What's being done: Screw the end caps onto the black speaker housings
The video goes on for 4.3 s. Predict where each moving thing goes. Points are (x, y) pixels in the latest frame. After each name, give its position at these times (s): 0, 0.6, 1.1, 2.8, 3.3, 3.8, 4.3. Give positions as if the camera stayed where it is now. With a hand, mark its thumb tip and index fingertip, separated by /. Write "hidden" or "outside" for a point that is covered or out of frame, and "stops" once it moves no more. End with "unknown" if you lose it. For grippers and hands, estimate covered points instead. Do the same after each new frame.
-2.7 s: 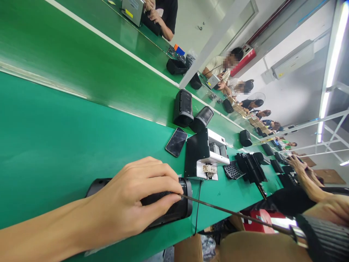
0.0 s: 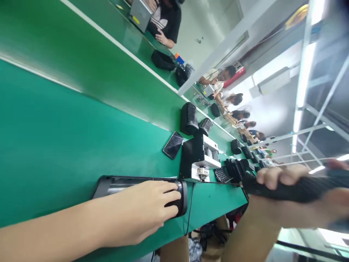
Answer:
black speaker housing: (139, 193) (134, 191) (148, 194) hidden (130, 181) (133, 182) (133, 182)
black electric screwdriver: (305, 189) (273, 164) (254, 134) (331, 170) (311, 184) (284, 194) (275, 207)
right hand: (342, 184)/(320, 166) (270, 156)/(258, 157) unknown

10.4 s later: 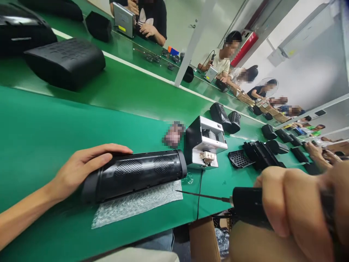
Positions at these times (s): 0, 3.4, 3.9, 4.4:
black speaker housing: (135, 175) (146, 175) (145, 179) (139, 176)
left hand: (116, 150)/(127, 155) (117, 156)/(129, 164) (111, 156)/(129, 165) (110, 153)/(124, 162)

